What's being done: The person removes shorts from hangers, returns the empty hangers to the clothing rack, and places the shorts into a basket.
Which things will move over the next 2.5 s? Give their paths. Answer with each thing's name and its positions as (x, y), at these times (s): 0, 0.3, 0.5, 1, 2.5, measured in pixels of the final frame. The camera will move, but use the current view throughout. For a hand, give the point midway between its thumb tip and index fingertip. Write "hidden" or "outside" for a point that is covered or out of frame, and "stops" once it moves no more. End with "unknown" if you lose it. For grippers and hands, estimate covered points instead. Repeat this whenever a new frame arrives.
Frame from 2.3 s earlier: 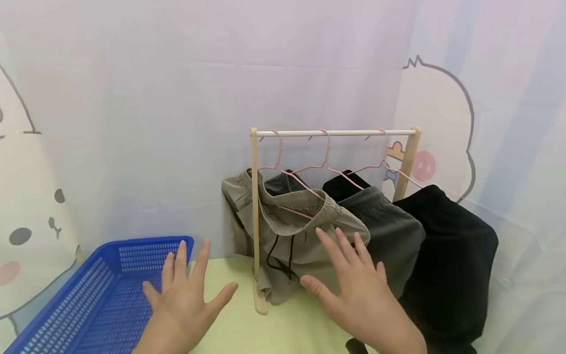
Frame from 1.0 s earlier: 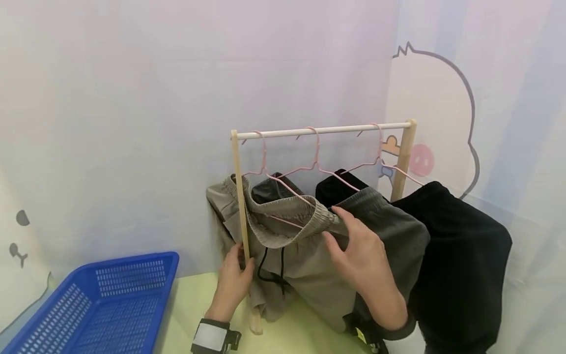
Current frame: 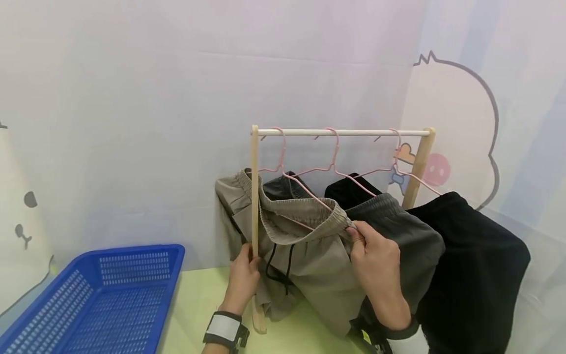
khaki drawstring shorts: (302, 256) (306, 255) (313, 254) (340, 269) (382, 305)
pink wire hanger: (288, 179) (297, 172) (304, 170) (340, 173) (382, 199)
left hand: (261, 251) (262, 252) (262, 252) (263, 252) (237, 215)
right hand: (352, 229) (360, 225) (373, 224) (420, 228) (515, 256)

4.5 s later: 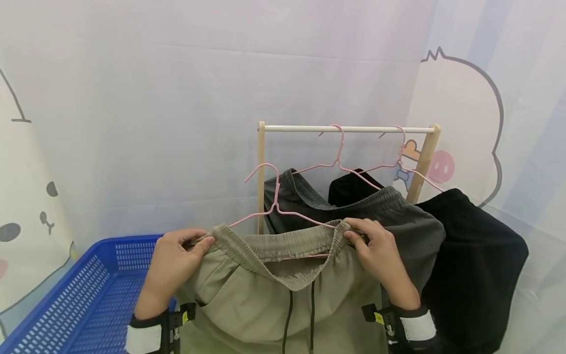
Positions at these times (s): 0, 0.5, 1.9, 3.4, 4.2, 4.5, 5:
khaki drawstring shorts: (283, 300) (282, 301) (259, 302) (245, 302) (248, 303) (253, 303) (254, 303)
pink wire hanger: (278, 217) (272, 217) (265, 229) (250, 229) (265, 233) (277, 237) (280, 237)
left hand: (219, 237) (219, 235) (244, 232) (226, 228) (244, 233) (256, 236) (256, 236)
right hand: (347, 228) (341, 229) (306, 241) (344, 248) (318, 240) (310, 243) (316, 241)

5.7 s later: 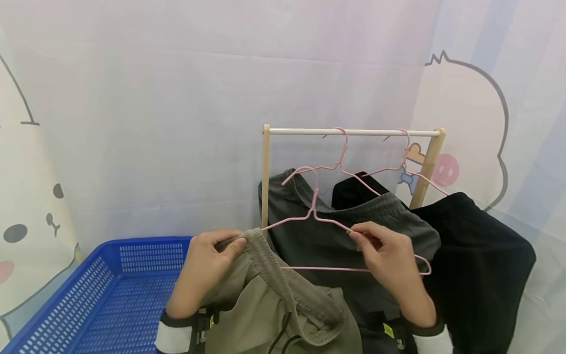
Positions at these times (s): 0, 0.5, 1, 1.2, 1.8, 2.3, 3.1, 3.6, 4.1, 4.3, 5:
khaki drawstring shorts: (264, 308) (261, 309) (264, 309) (264, 311) (277, 318) stops
pink wire hanger: (314, 231) (348, 226) (374, 221) (373, 221) (374, 222) (403, 220) (409, 219) (414, 217) (389, 208) (355, 194) (308, 187)
left hand: (251, 239) (240, 240) (241, 243) (244, 243) (248, 239) (267, 232) stops
right hand: (354, 233) (387, 231) (417, 230) (416, 230) (417, 228) (451, 231) (456, 232) (464, 231) (434, 222) (396, 202) (337, 192)

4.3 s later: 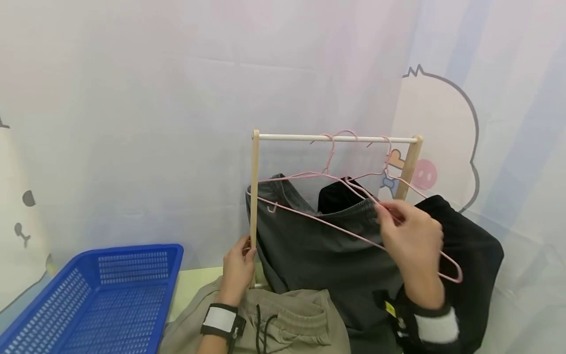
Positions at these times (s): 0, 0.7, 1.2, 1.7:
pink wire hanger: (343, 197) (297, 191) stops
right hand: (381, 204) (325, 195) (331, 194) (313, 239)

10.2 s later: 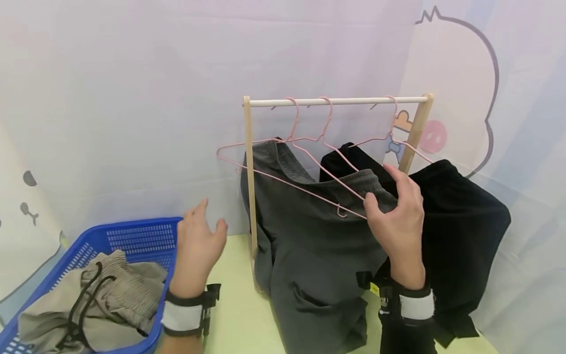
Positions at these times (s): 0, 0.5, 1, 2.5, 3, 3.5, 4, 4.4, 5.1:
dark gray shorts: (314, 241) (314, 241) (318, 243) (326, 244) (326, 252) (331, 262) (336, 274) (350, 291) (367, 310)
pink wire hanger: (322, 144) (322, 144) (323, 144) (340, 136) (345, 150) (344, 169) (341, 192) (366, 219) (378, 245)
left hand: (212, 209) (249, 208) (259, 214) (256, 216) (247, 218) stops
right hand: (377, 179) (382, 182) (383, 188) (410, 189) (418, 199) (418, 214) (419, 233) (440, 266) (470, 291)

